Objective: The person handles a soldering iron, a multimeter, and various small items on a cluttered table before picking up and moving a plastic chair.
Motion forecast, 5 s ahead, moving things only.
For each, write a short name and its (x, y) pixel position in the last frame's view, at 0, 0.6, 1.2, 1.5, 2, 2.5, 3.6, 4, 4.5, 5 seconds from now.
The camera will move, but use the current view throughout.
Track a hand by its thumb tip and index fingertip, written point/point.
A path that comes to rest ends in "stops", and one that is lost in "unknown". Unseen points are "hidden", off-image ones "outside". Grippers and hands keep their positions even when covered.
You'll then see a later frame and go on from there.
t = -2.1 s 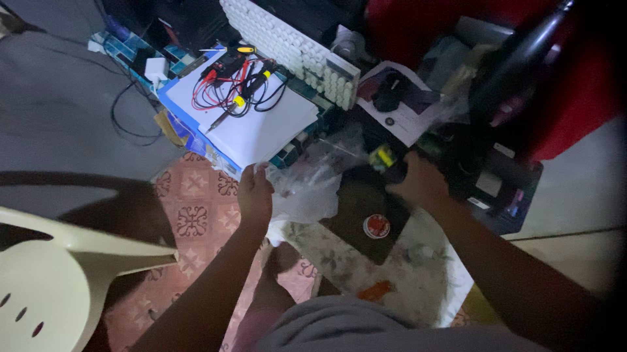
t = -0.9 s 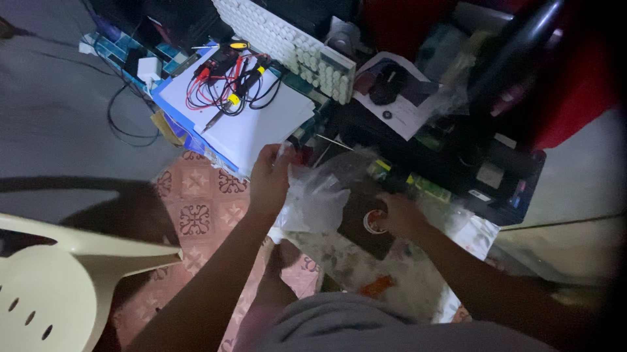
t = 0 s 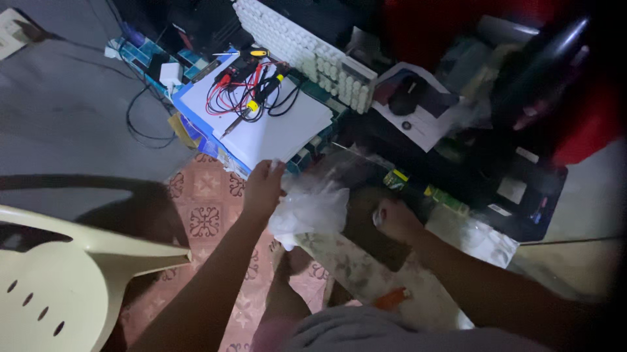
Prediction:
translucent white plastic bag: (315, 205) (298, 198) (297, 186) (325, 195) (323, 196) (341, 194) (334, 195) (317, 204) (309, 203) (329, 204)
small round red-lidded tin: (379, 217) (291, 109) (292, 118) stops
clear plastic wrapper: (468, 112) (468, 112) (468, 112) (471, 103) (377, 88) hidden hidden hidden hidden hidden
small squeeze bottle with yellow label: hidden (419, 247) (419, 247) (419, 247) hidden hidden (415, 229) (392, 178) (381, 127) (396, 110)
left hand: (281, 164)/(282, 169) (274, 173)/(275, 177) (294, 148)/(303, 145) (332, 144)/(340, 153) (310, 133)/(314, 140) (331, 135)/(338, 120) (289, 158)/(290, 154) (260, 174)/(264, 180) (258, 184)/(263, 190) (313, 166)/(323, 161)
right hand: (378, 218)/(383, 214) (285, 120)/(297, 101) (371, 93)/(392, 77) (453, 107)/(471, 99) (356, 135)/(357, 130) (306, 235)/(307, 232) (436, 218)/(432, 218) (401, 181)/(401, 180) (402, 108)/(389, 107) (416, 93)/(399, 84)

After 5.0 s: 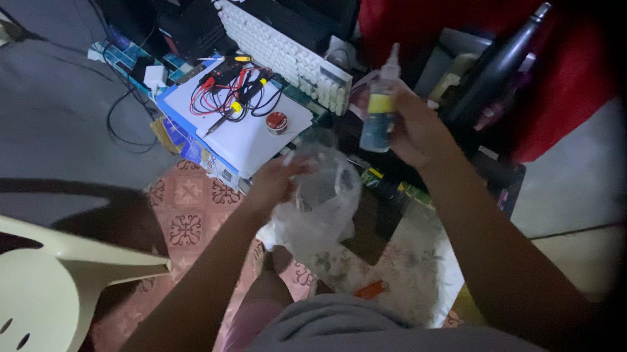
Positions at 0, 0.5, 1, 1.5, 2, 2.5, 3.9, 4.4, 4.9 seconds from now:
translucent white plastic bag: (315, 203) (348, 207) (345, 210) (341, 209) (338, 210) (302, 210) (292, 241) (231, 317) outside
small squeeze bottle with yellow label: (379, 110) (353, 110) (354, 116) (354, 120) (340, 133) (375, 136) (352, 166) stops
left hand: (300, 166)/(310, 161) (333, 135)/(342, 154) (334, 140)/(337, 158) (331, 147)/(335, 162) (326, 157)/(330, 168) (258, 199)/(261, 193) (248, 230)/(242, 233) (176, 287)/(181, 284) (216, 316)/(212, 310)
right hand: (397, 94)/(382, 87) (353, 124)/(344, 96) (354, 130)/(345, 109) (351, 132)/(343, 116) (342, 138)/(336, 124) (372, 140)/(387, 128) (324, 217)/(318, 204) (253, 319)/(256, 290) outside

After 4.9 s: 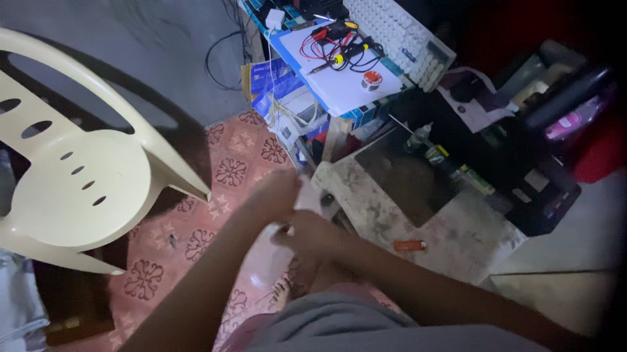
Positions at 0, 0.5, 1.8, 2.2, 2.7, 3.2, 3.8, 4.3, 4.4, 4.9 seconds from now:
translucent white plastic bag: (274, 249) (285, 246) (352, 168) (347, 154) (322, 143) (342, 156) (352, 145) (350, 120) (353, 116) (379, 135)
orange lighter: (409, 245) hidden (404, 250) (403, 207) (377, 81) (398, 59) stops
left hand: (296, 195)/(293, 191) (296, 186)/(306, 205) (356, 137)/(352, 141) (345, 120)/(345, 123) (318, 120)/(319, 125) (331, 117)/(329, 123) (343, 106)/(343, 114) (312, 82)/(308, 85) (334, 80)/(316, 69) (349, 110)/(350, 104)
right hand: (275, 241)/(273, 227) (308, 169)/(306, 175) (408, 268)/(410, 252) (397, 220)/(399, 220) (367, 102)/(376, 94) (351, 108)/(346, 101) (383, 98)/(379, 102) (424, 78)/(416, 83) (429, 66)/(417, 68) (405, 59)/(400, 56)

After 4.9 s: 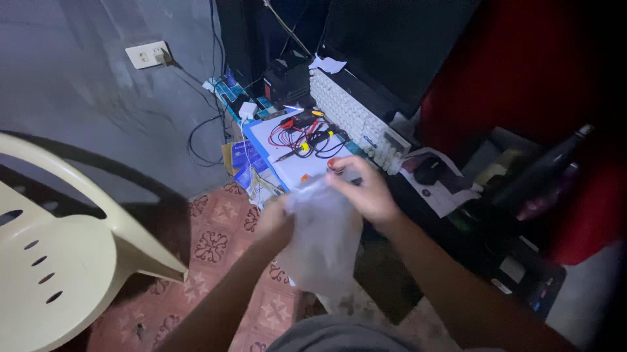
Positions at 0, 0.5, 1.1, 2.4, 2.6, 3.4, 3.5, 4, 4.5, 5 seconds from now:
translucent white plastic bag: (321, 240) (315, 235) (315, 231) (315, 190) (317, 191) (336, 180) (332, 175) (323, 199) (324, 210) (327, 229)
left hand: (294, 210)/(297, 202) (297, 194)/(301, 194) (306, 194)/(312, 193) (315, 180)/(322, 179) (315, 182)/(323, 181) (290, 163)/(305, 170) (285, 161)/(301, 168) (295, 172)/(312, 192) (292, 176)/(295, 197) (298, 196)/(301, 209)
right hand: (332, 173)/(330, 167) (314, 191)/(317, 170) (314, 191)/(319, 178) (322, 184)/(334, 166) (326, 181)/(326, 165) (363, 182)/(346, 173) (369, 164)/(357, 166) (324, 196)/(325, 184) (366, 176)/(355, 187) (358, 197)/(356, 197)

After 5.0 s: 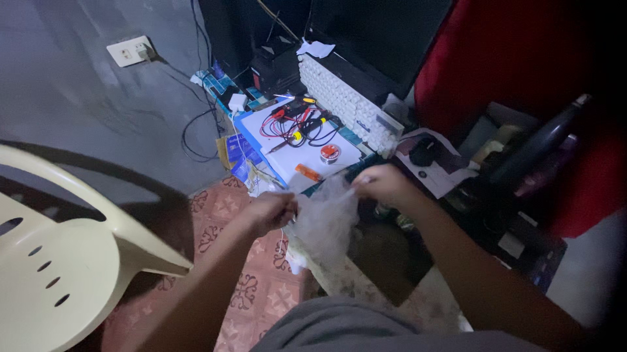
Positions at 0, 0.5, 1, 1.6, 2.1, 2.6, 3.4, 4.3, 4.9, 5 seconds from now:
translucent white plastic bag: (326, 220) (321, 253) (329, 240) (327, 221) (328, 235) (341, 223) (367, 216) (362, 201) (350, 198) (352, 195)
left hand: (296, 189)/(299, 201) (329, 198)/(332, 208) (319, 208)/(318, 200) (313, 189)/(314, 198) (315, 185)/(320, 192) (314, 203)/(316, 205) (325, 189)/(316, 176) (329, 178)/(323, 169) (332, 177)/(317, 166) (333, 177)/(314, 165)
right hand: (356, 185)/(354, 186) (337, 186)/(336, 188) (327, 188)/(326, 193) (322, 200)/(329, 191) (323, 197)/(330, 190) (353, 198)/(359, 194) (361, 194)/(347, 191) (356, 171)/(344, 168) (333, 181)/(341, 170) (329, 179)/(341, 170)

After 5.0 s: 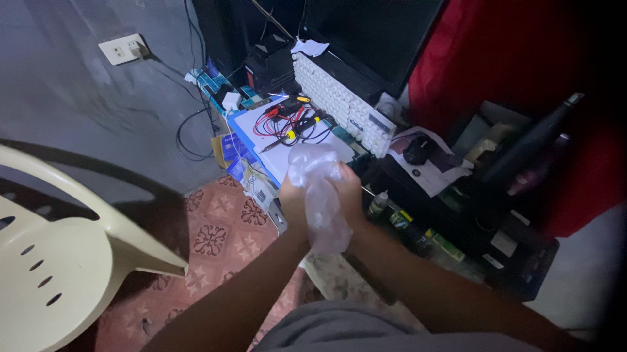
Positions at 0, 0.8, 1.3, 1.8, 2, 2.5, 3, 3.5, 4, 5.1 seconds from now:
translucent white plastic bag: (321, 196) (315, 190) (311, 192) (360, 199) (377, 213) (403, 222) (439, 210) (439, 210) (401, 222) (377, 234)
left hand: (321, 176)/(303, 164) (317, 168)/(325, 162) (316, 173)/(315, 173) (317, 200)/(316, 204) (310, 212)/(308, 214) (325, 216)/(321, 222) (380, 237)/(361, 234) (339, 236)/(331, 236) (355, 246)/(353, 227) (375, 190)/(377, 182)
right hand: (318, 178)/(330, 169) (319, 159)/(333, 141) (307, 173)/(309, 170) (350, 193)/(352, 188) (365, 215)/(372, 203) (362, 234)/(369, 213) (337, 243)/(336, 235) (404, 233)/(406, 243) (371, 278)/(374, 244) (454, 167)/(458, 179)

